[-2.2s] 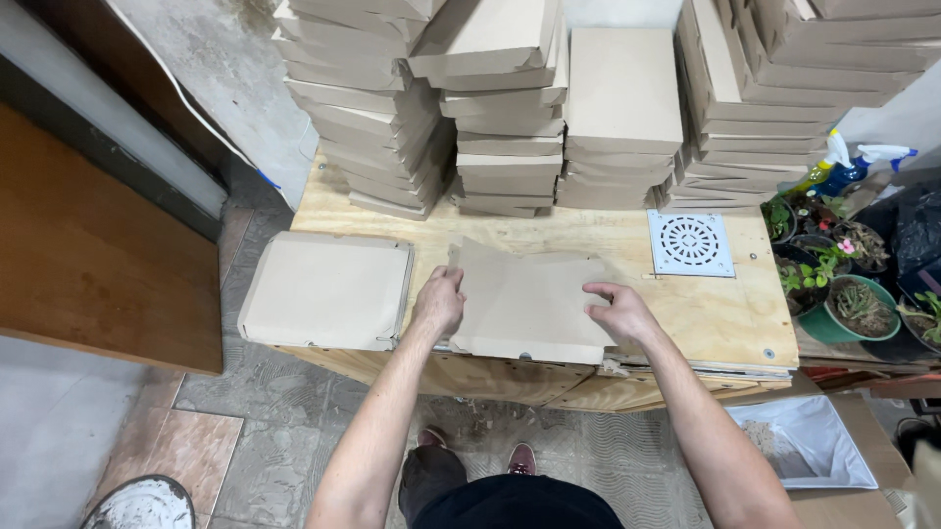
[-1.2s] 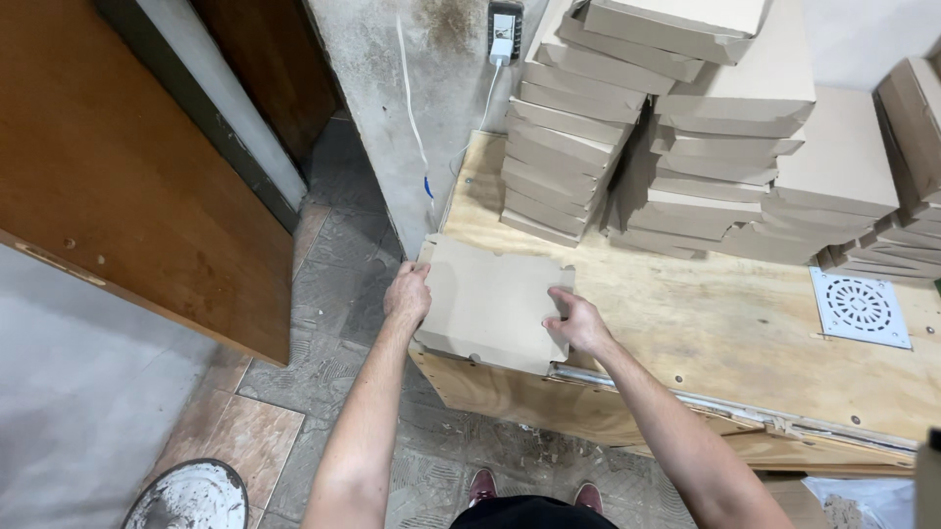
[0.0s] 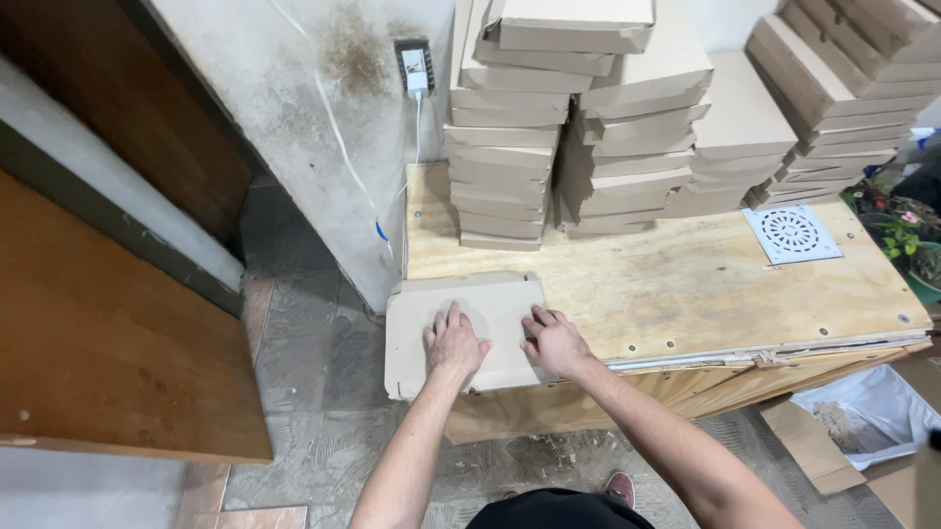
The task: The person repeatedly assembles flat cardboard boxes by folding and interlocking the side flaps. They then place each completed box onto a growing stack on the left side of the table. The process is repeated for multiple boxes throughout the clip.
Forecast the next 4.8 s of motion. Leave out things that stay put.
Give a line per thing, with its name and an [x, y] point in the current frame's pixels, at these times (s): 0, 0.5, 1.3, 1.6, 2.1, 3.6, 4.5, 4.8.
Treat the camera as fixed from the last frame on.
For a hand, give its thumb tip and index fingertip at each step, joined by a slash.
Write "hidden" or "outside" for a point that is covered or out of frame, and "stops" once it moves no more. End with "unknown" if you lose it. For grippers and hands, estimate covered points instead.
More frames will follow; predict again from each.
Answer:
flattened cardboard box piece: [468, 334] [496, 320] stops
cardboard box lid: [659, 59] [659, 59] [659, 59] [659, 59] [707, 29] [707, 256] [761, 238] [766, 216]
left hand: [490, 343]/[464, 316] [592, 305]/[583, 286] [682, 163]/[681, 156] [667, 143]/[663, 137] [644, 125]/[633, 120] [679, 279]/[647, 272] [738, 239]/[724, 233] [762, 226]/[746, 214]
right hand: [524, 345]/[524, 319] [621, 297]/[609, 290] [738, 133]/[724, 130] [728, 55]/[722, 64] [780, 38]/[784, 35] [757, 276]/[770, 265] [826, 264]/[836, 262] [853, 275]/[857, 284]

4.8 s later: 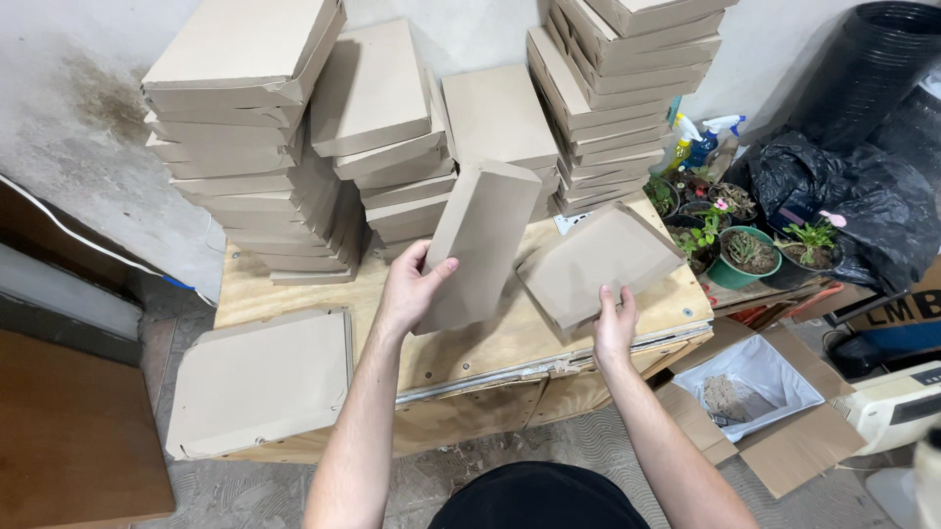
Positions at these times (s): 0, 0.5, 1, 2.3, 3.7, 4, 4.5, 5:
cardboard box lid: [478, 247] [464, 289] [472, 310] [503, 378] [495, 374] stops
cardboard box base tray: [600, 266] [632, 252] [648, 242] stops
left hand: [459, 261]/[452, 249] [473, 324]/[474, 322] [479, 356]/[488, 355] [485, 321]/[491, 306] [495, 311]/[502, 299] [497, 312]/[502, 302] [498, 312]/[501, 298] [468, 328]/[461, 292]
right hand: [605, 286]/[624, 289] [602, 292]/[614, 280] [549, 295]/[552, 293] [524, 309]/[522, 301] [507, 296]/[509, 299] [508, 296]/[508, 300] [527, 290]/[527, 293] [515, 304]/[516, 304]

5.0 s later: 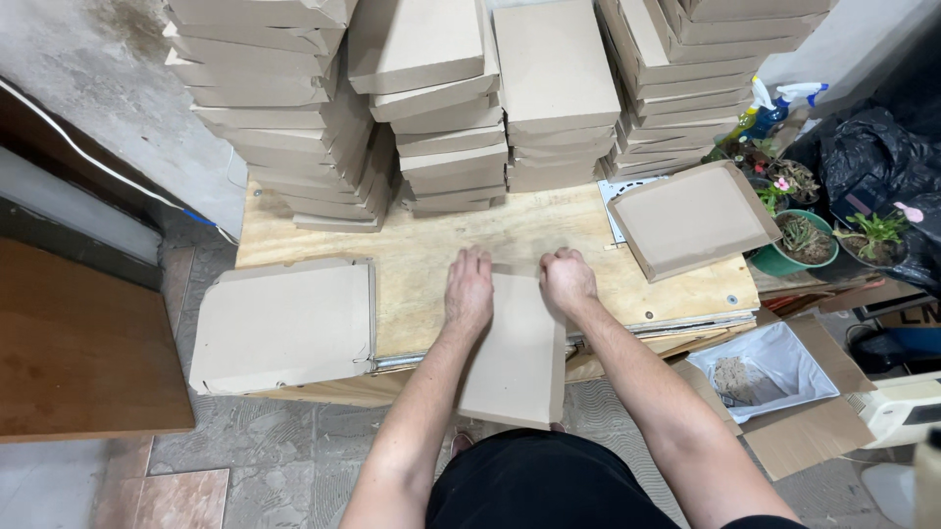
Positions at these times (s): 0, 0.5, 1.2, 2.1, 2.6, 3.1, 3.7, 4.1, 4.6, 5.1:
cardboard box lid: [510, 345] [513, 343] [518, 349] [507, 344] [510, 299] [513, 298] [514, 358] [517, 366] [517, 370] [518, 323]
left hand: [490, 292]/[487, 254] [501, 268]/[499, 269] [535, 280]/[542, 278] [522, 288]/[524, 274] [445, 275]/[443, 255] [442, 278]/[442, 270] [496, 276]/[499, 276] [520, 279]/[519, 280] [520, 285]/[519, 286] [477, 240]/[480, 234]
right hand: [542, 272]/[543, 272] [563, 287]/[568, 292] [553, 272]/[555, 274] [550, 283]/[550, 283] [575, 284]/[580, 283] [593, 277]/[591, 273] [541, 273]/[534, 266] [535, 272]/[530, 272] [536, 276]/[537, 280] [524, 279]/[541, 268]

